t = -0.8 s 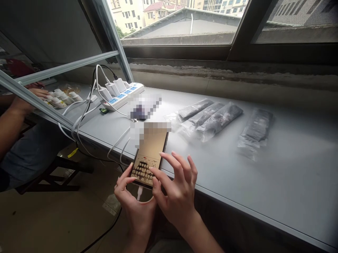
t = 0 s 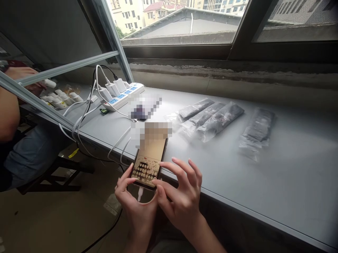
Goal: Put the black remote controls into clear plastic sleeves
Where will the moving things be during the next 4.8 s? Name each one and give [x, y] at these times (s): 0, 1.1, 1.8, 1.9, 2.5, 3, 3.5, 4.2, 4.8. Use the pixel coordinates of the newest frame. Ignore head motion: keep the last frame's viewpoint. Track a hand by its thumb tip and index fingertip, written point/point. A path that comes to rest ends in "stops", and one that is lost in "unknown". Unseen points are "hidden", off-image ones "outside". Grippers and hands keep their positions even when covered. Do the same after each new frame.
right hand: [162, 182]/[154, 183] [165, 180]/[156, 182] [166, 180]/[156, 182] [166, 180]/[156, 182] [168, 179]/[158, 181] [162, 178]/[154, 176] [151, 178]/[146, 175] [157, 174]/[151, 172] [154, 179]/[149, 181]

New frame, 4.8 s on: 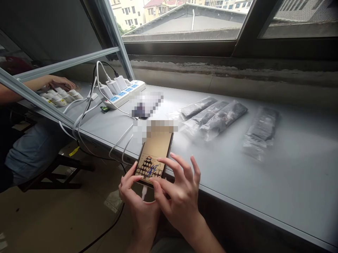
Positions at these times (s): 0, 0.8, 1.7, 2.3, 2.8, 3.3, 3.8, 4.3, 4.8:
smartphone with white charging cable: [155, 155] [155, 155] [154, 154] [153, 154] [152, 155] [153, 156] [154, 158] [158, 161] [159, 162]
left hand: [157, 179]/[142, 179] [161, 179]/[142, 178] [163, 179]/[141, 179] [163, 179]/[142, 179] [162, 178]/[141, 179] [160, 177]/[134, 170] [160, 178]/[131, 165] [163, 186]/[137, 176] [162, 186]/[137, 177]
right hand: [158, 178]/[152, 180] [168, 176]/[159, 176] [186, 147]/[170, 131] [187, 150]/[169, 127] [194, 150]/[177, 128] [190, 152]/[177, 134] [186, 150]/[177, 134] [172, 146]/[167, 133] [163, 149]/[162, 135]

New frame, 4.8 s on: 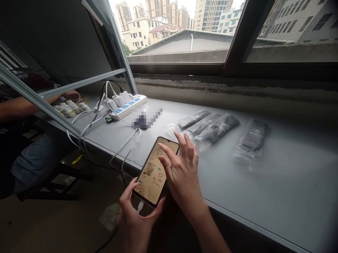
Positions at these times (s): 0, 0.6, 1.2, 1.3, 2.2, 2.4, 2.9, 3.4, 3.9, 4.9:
smartphone with white charging cable: [156, 171] [156, 170] [156, 169] [156, 169] [157, 170] [157, 170] [157, 169] [127, 157] [54, 123] [106, 138]
left hand: [159, 194]/[136, 184] [159, 193]/[134, 181] [157, 191]/[128, 169] [157, 191]/[131, 168] [156, 191]/[139, 172] [156, 191]/[139, 172] [156, 190]/[139, 173] [129, 176]/[106, 161] [73, 139]/[31, 130] [111, 153]/[87, 136]
right hand: [159, 157]/[159, 145] [181, 155]/[174, 142] [185, 160]/[179, 148] [185, 161]/[179, 148] [183, 163]/[176, 151] [183, 163]/[176, 151] [183, 165]/[176, 153] [185, 167]/[176, 156] [186, 169]/[176, 158] [179, 169]/[171, 157]

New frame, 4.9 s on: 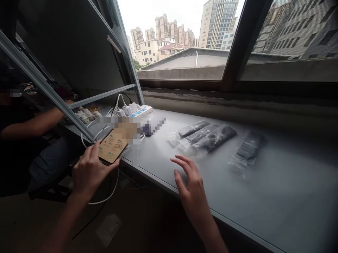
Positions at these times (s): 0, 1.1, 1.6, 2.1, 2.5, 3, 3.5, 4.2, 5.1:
smartphone with white charging cable: [116, 142] [165, 155] stops
left hand: [119, 155]/[102, 139] [161, 175]/[145, 155] [163, 177]/[140, 155] [161, 180]/[135, 159] [162, 179]/[136, 159] [164, 180]/[135, 160] [164, 182]/[132, 162] [164, 180]/[134, 161] [167, 172]/[145, 147]
right hand: [176, 171]/[170, 161] [170, 160]/[169, 149] [170, 160]/[170, 150] [178, 156]/[170, 150] [174, 159]/[171, 149] [167, 166]/[170, 150] [154, 183]/[173, 147] [171, 161]/[174, 147] [166, 167]/[170, 147]

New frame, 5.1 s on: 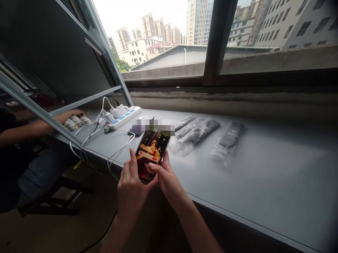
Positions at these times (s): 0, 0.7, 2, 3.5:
smartphone with white charging cable: [152, 153] [116, 120] [171, 153] [170, 152]
left hand: [155, 169]/[129, 148] [123, 132]/[101, 117] [156, 141]/[168, 138] [155, 143]/[160, 141]
right hand: [150, 165]/[155, 145] [177, 168]/[173, 150] [171, 166]/[174, 149] [174, 156]/[173, 146]

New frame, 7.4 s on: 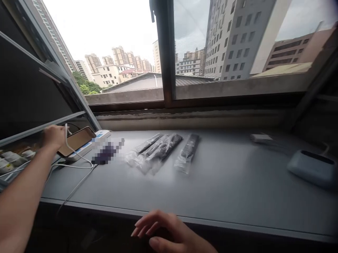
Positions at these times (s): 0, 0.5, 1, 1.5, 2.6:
smartphone with white charging cable: [77, 141] [69, 144] stops
black remote in clear plastic sleeve: [189, 150] [189, 150] [192, 141] [187, 130] [192, 130]
left hand: [67, 125]/[63, 132] [157, 144]/[157, 144] [193, 130]/[191, 133] [183, 128]/[181, 129] [191, 128]/[189, 129]
right hand: [149, 247]/[134, 232] [181, 155]/[179, 145] [193, 146]/[191, 131] [209, 130]/[209, 131] [204, 132]/[204, 132]

